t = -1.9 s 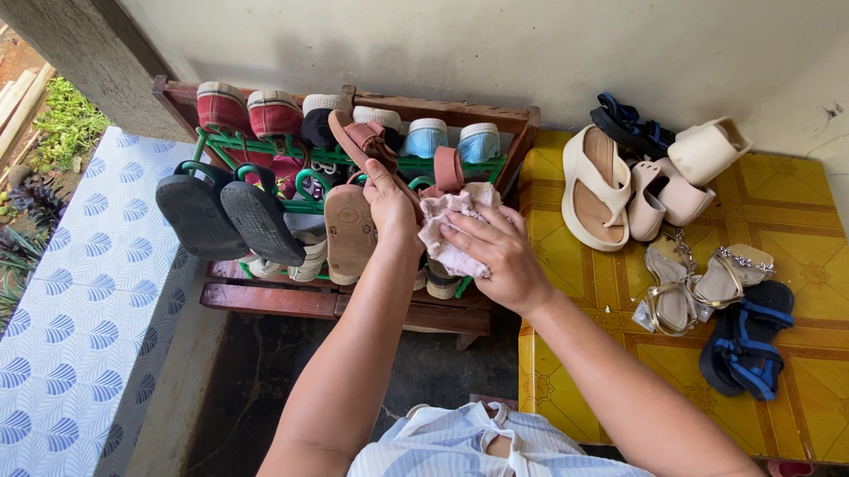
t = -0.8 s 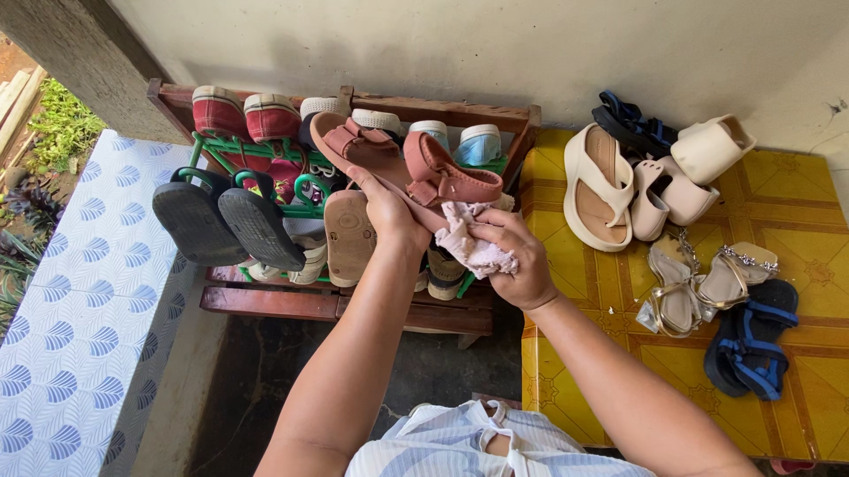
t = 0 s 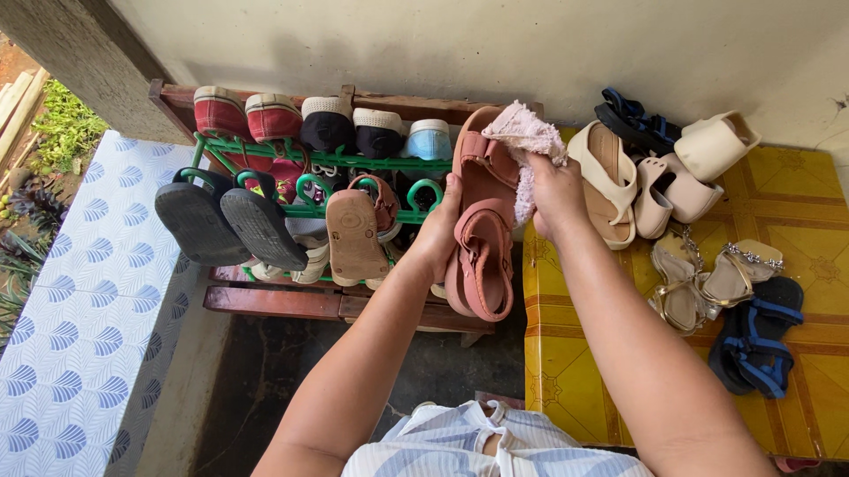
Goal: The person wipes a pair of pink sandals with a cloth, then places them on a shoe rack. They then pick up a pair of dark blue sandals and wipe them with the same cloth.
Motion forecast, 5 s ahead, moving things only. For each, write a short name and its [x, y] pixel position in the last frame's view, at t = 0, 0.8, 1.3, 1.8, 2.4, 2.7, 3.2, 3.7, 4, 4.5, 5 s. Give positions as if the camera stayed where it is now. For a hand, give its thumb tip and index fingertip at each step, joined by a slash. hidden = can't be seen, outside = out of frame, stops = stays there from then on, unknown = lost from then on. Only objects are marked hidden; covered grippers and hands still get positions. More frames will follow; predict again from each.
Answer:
pale pink cloth: [527, 143] [526, 156] [485, 168] [511, 153] [545, 162] [546, 174] [543, 173] [538, 156] [490, 147] [531, 164] [515, 187]
pink strap sandal: [483, 215] [479, 214] [491, 245] [484, 244] [495, 234] [499, 236] [498, 237] [470, 223] [478, 253] [493, 263] [488, 225]
left hand: [450, 173]/[488, 193] [448, 178]/[472, 199] [488, 192]/[499, 208] [488, 201]/[484, 180] [490, 215]/[492, 187] [492, 215]/[497, 183] [488, 214]/[497, 184] [459, 193]/[451, 174] [476, 200]/[473, 177] [495, 240]/[497, 203] [460, 207]/[476, 158]
right hand: [531, 151]/[531, 142] [527, 163]/[529, 163] [493, 171]/[490, 132] [519, 146]/[524, 132] [553, 130]/[541, 129] [542, 132]/[528, 141] [554, 145]/[522, 156] [535, 150]/[517, 137] [480, 176]/[502, 127] [536, 143]/[525, 144] [500, 196]/[487, 195]

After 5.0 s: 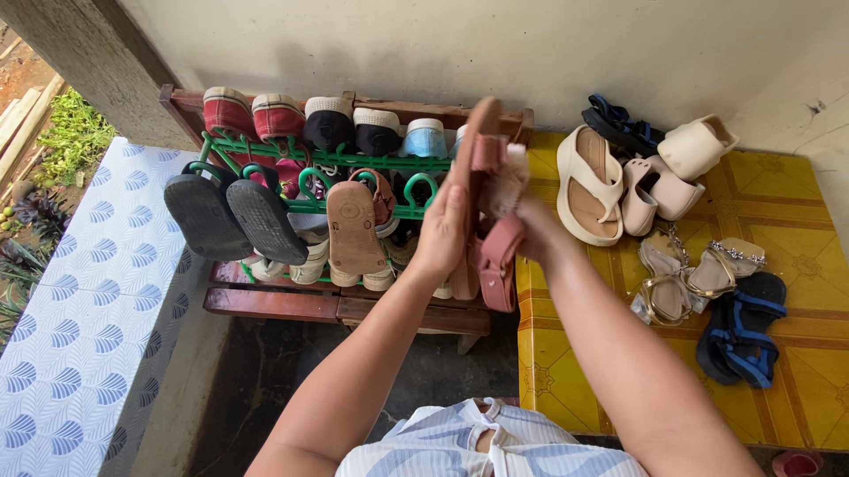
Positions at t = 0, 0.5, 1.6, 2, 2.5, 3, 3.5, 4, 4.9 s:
pale pink cloth: [508, 179] [498, 210] [488, 220] [453, 203] [414, 183] [381, 203] stops
pink strap sandal: [482, 205] [412, 184] [447, 237] [415, 207] [354, 212] [348, 220] [348, 220] [355, 222] [362, 227]
pink strap sandal: [354, 227] [354, 227] [354, 227] [354, 227] [293, 227] [308, 220] [314, 213] [330, 215] [331, 213]
left hand: [456, 188]/[470, 146] [379, 171]/[413, 167] [434, 219]/[421, 208] [442, 254]/[381, 189] [317, 221]/[253, 195] [325, 225]/[278, 189] [335, 206]/[274, 174] [349, 206]/[293, 170] [350, 229]/[313, 188]
right hand: [494, 188]/[482, 188] [490, 225]/[489, 166] [474, 229]/[472, 212] [441, 201]/[437, 192] [404, 177]/[403, 152] [373, 205]/[365, 182] stops

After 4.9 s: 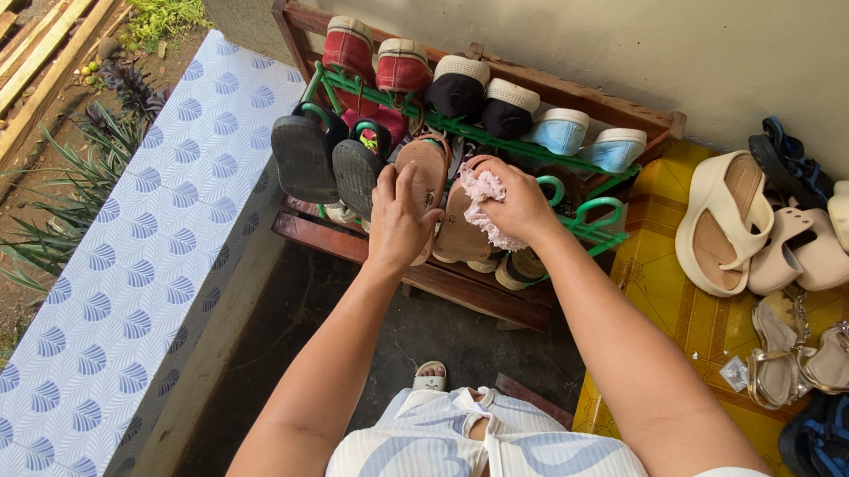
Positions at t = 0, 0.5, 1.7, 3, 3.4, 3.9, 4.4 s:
pale pink cloth: [484, 201] [483, 205] [494, 204] [573, 244] [590, 258] [569, 258] [559, 260]
pink strap sandal: [460, 223] [459, 219] [470, 215] [461, 194] [461, 189] [408, 170] [408, 183]
pink strap sandal: [421, 189] [420, 193] [431, 167] [544, 200] [565, 214] [539, 220] [527, 224]
left hand: [439, 214]/[411, 162] [428, 233]/[418, 193] [450, 220]/[393, 176] [485, 216]/[413, 174] [489, 203]/[426, 181] [444, 179]/[371, 166] [439, 180]/[369, 159]
right hand: [480, 201]/[475, 173] [477, 204]/[474, 173] [478, 190]/[487, 173] [572, 206]/[570, 183] [592, 222]/[589, 200] [567, 224]/[570, 201] [552, 228]/[552, 206]

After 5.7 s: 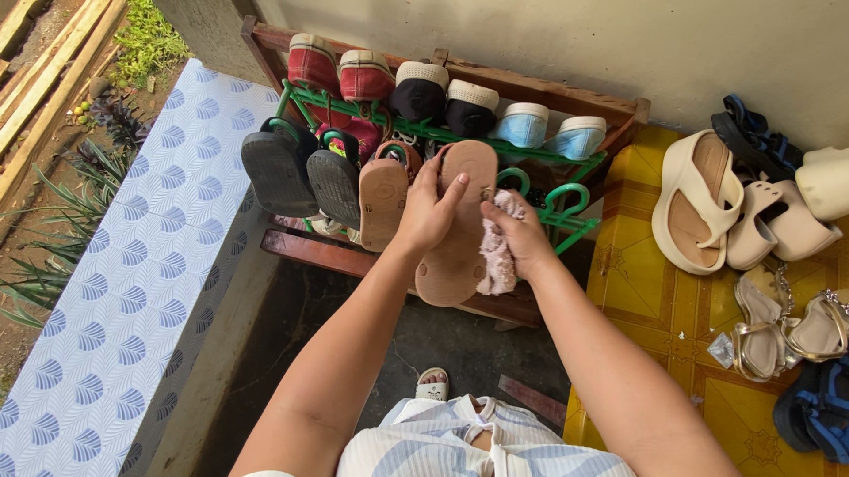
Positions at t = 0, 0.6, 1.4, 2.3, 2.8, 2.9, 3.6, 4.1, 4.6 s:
pale pink cloth: [499, 244] [482, 263] [551, 251] [732, 305] [793, 328] [804, 332] [803, 362] [760, 369] outside
pink strap sandal: [456, 221] [454, 209] [436, 209] stops
dark blue strap sandal: [815, 413] [815, 413] [815, 413] [815, 413] [815, 413] [815, 413] [804, 384] [745, 366] outside
left hand: [464, 178]/[436, 155] [468, 219]/[453, 171] [524, 221]/[506, 163] [663, 307]/[661, 249] [695, 348]/[688, 285] [699, 350]/[690, 289] [701, 349]/[692, 292] [765, 368]/[755, 315] [848, 323]/[816, 274]
right hand: [485, 203]/[487, 198] [468, 236]/[475, 214] [547, 225]/[543, 210] [764, 260]/[767, 258] [826, 313]/[827, 306] outside [824, 352]/[838, 351] [778, 349]/[775, 345] outside

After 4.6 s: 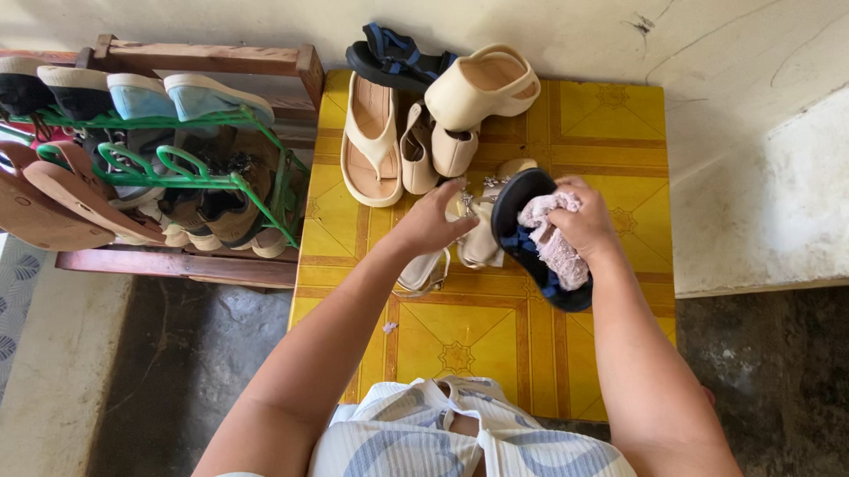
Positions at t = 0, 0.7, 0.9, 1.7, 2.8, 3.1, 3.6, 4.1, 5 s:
pale pink cloth: [554, 236] [379, 166] [392, 174] [447, 206] [437, 176] [389, 201] [433, 166] [455, 208] [445, 161]
dark blue strap sandal: [537, 241] [433, 182] [421, 187] [431, 207] [455, 179] [440, 184] [420, 225] stops
left hand: [479, 223]/[466, 180] [400, 192]/[401, 182] [387, 208]/[388, 191] [407, 226]/[401, 202] [439, 215]/[431, 195] [401, 215]/[396, 199] [397, 248]/[390, 217] [398, 251]/[396, 218] [403, 186]/[435, 195]
right hand: [552, 214]/[547, 199] [382, 186]/[380, 165] [397, 178]/[397, 168] [434, 154]/[443, 166] [419, 161]/[432, 162] [385, 209]/[378, 191] [430, 181]/[424, 168] [445, 172]/[446, 174] [446, 116]/[450, 112]

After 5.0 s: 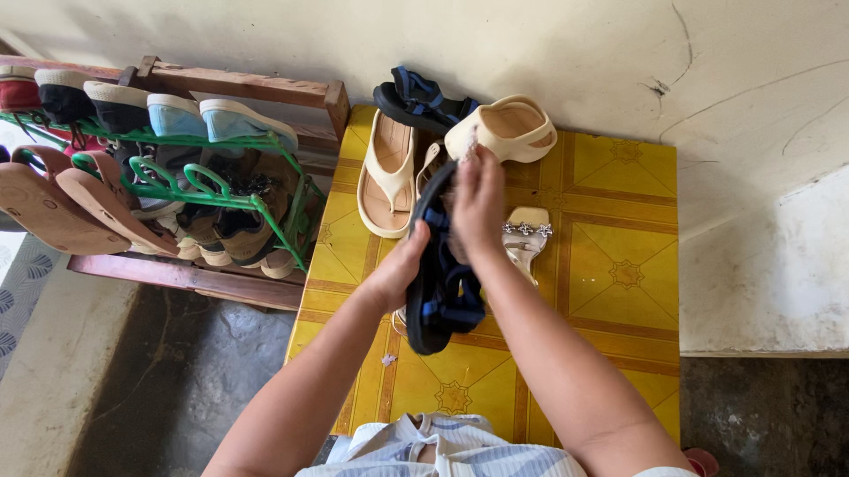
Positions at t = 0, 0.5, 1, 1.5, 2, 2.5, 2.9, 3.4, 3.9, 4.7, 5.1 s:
pale pink cloth: [463, 199] [473, 191] [480, 184] [452, 209] [432, 214] [423, 210] [433, 198] [443, 186] [436, 239] [409, 254] [429, 274]
dark blue strap sandal: [436, 258] [437, 250] [443, 247] [424, 227] [424, 227] [408, 224] [415, 235] [416, 230] [412, 227] [397, 203] [418, 184]
left hand: [421, 219]/[450, 229] [411, 205]/[440, 208] [420, 205]/[447, 209] [386, 186]/[427, 196] [379, 185]/[429, 192] [358, 184]/[415, 188] [381, 189]/[421, 195] [387, 180]/[424, 189] [368, 176]/[409, 186] [361, 176]/[407, 183] [409, 201]/[396, 159]
right hand: [468, 158]/[472, 154] [471, 168]/[471, 159] [489, 166]/[482, 153] [471, 196]/[460, 197] [445, 228]/[434, 223] [420, 259]/[410, 230] [393, 230]/[423, 193] [396, 235]/[421, 192] [411, 233]/[422, 227] [402, 254]/[392, 193] [384, 204]/[397, 217]

